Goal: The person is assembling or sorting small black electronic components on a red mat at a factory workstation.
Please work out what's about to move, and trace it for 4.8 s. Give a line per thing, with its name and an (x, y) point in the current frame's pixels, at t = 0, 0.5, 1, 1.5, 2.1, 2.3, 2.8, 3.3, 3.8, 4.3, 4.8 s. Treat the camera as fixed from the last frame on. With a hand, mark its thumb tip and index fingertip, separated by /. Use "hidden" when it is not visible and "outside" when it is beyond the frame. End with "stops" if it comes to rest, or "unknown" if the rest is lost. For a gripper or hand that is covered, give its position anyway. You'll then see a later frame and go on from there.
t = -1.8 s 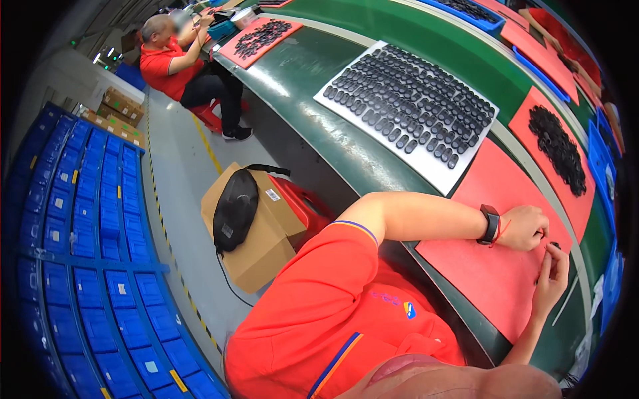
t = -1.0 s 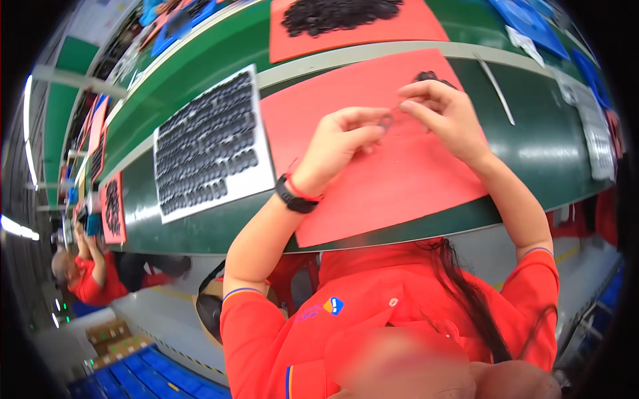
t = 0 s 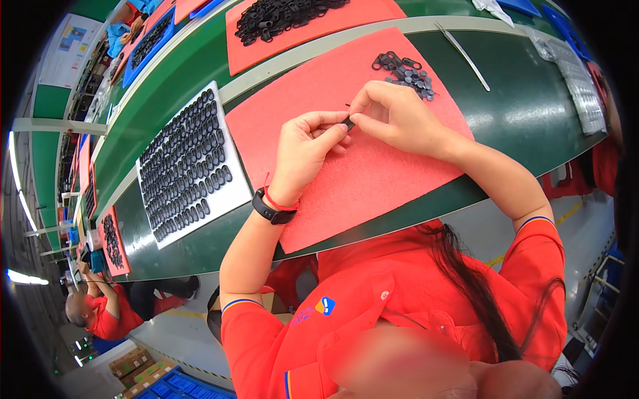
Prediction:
black oval plastic part: (348, 123) (350, 128) (350, 127) (347, 131) (347, 130) (348, 126) (347, 117) (345, 107) (210, 203) stops
left hand: (343, 124)/(348, 115) (343, 126)/(346, 113) (344, 128)/(343, 111) (342, 131)/(346, 113) (343, 131)/(345, 114) (342, 126)/(344, 107) (354, 124)/(355, 108) (330, 104)/(330, 101) (205, 196)/(202, 191) (202, 187)/(199, 184) (338, 84)/(332, 76)
right hand: (360, 117)/(363, 113) (356, 119)/(361, 119) (354, 127)/(361, 126) (353, 127)/(360, 128) (350, 127)/(359, 126) (352, 122)/(360, 124) (363, 117)/(369, 118) (357, 100)/(357, 107) (347, 125)/(344, 124) (344, 134)/(342, 128) (399, 47)/(399, 43)

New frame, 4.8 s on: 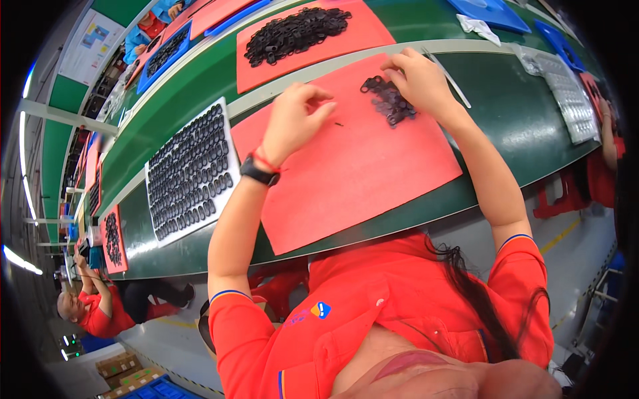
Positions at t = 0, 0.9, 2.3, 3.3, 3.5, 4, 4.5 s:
black oval plastic part: hidden (333, 116) (334, 123) (348, 128) (342, 120) (340, 129) (341, 132)
left hand: (332, 106)/(327, 98) (332, 120)/(331, 117) (327, 126)/(328, 120) (339, 130)/(344, 122) (332, 122)/(337, 114) (333, 128)/(339, 120) (335, 131)/(339, 125)
right hand: (387, 72)/(387, 69) (375, 108)/(373, 107) (358, 116)/(359, 113) (358, 125)/(358, 120) (357, 113)/(359, 112) (349, 124)/(355, 122) (349, 128)/(359, 128)

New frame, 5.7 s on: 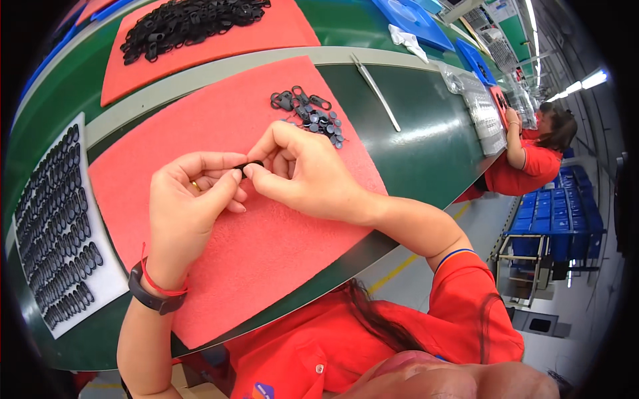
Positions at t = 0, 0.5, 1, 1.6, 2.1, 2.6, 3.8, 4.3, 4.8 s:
right hand: (252, 171)/(259, 164) (253, 172)/(261, 163) (257, 165)/(265, 159) (257, 165)/(259, 159) (254, 160)/(250, 156) (251, 161)/(249, 160) (251, 159)/(254, 156) (254, 160)/(259, 159) (245, 158)/(246, 158)

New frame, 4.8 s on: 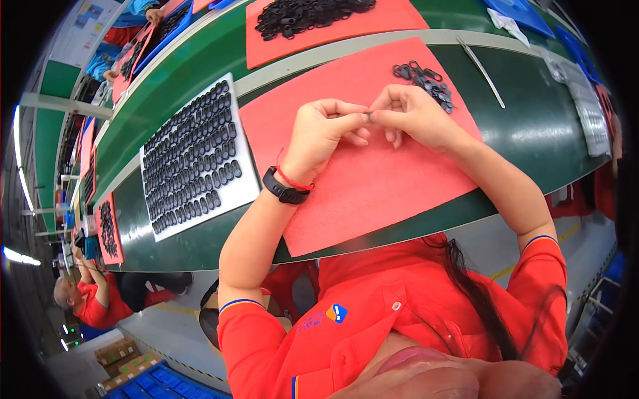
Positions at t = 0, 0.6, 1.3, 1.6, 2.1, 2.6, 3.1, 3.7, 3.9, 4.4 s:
black oval plastic part: (368, 118) (369, 119) (370, 118) (370, 118) (369, 119) (368, 119) (371, 121) (162, 147) (187, 177) (225, 190)
left hand: (363, 114)/(364, 112) (362, 116)/(363, 113) (361, 115)/(364, 110) (360, 115)/(364, 110) (363, 116)/(362, 114) (364, 117)/(362, 115) (360, 117)/(359, 114) (157, 147)/(157, 139) (183, 179)/(183, 172) (220, 184)/(217, 180)
right hand: (372, 112)/(374, 114) (372, 116)/(374, 117) (373, 114)/(376, 115) (374, 115)/(374, 115) (373, 114)/(377, 116) (372, 115)/(375, 116) (375, 119)/(371, 116) (372, 126)/(370, 124) stops

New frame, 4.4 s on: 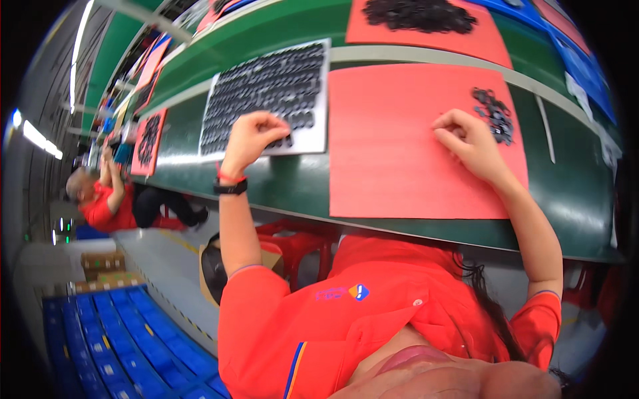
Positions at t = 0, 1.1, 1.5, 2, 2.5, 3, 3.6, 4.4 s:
black oval plastic part: hidden hidden (436, 99) (435, 115) (439, 111) (443, 113) (441, 120) (440, 124)
left hand: (284, 133)/(282, 128) (463, 94)/(467, 94) (431, 99)/(439, 95) (433, 111)/(434, 104) (432, 107)/(432, 99) (434, 112)/(437, 108) (434, 118)/(434, 116) (434, 121)/(435, 118)
right hand: (439, 132)/(438, 129) (470, 113)/(474, 105) (469, 106)/(470, 103) (465, 108)/(460, 97) (451, 117)/(450, 116) (451, 116)/(455, 119) (449, 119)/(452, 117) (443, 124)/(445, 127)

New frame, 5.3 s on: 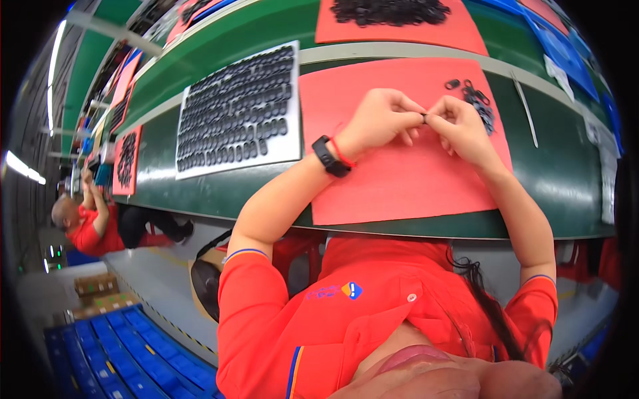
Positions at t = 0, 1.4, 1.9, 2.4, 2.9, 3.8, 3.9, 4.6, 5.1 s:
black oval plastic part: (424, 119) (272, 147) stops
black oval plastic part: (452, 84) (452, 84) (452, 84) (463, 84) (432, 88) (441, 91) (442, 91) (439, 98) (441, 98)
left hand: (419, 115)/(419, 115) (387, 85)/(390, 75) (430, 77)/(433, 67) (444, 90)/(450, 85) (426, 94)/(424, 80) (429, 84)/(429, 82) (428, 84)/(429, 83) (428, 93)/(428, 92) (429, 94)/(430, 94)
right hand: (427, 117)/(430, 121) (450, 103)/(454, 100) (447, 121)/(452, 116) (445, 117)/(450, 113) (461, 88)/(460, 84) (445, 93)/(447, 95) (446, 94)/(447, 96) (446, 99)/(448, 101) (446, 98)/(450, 102)

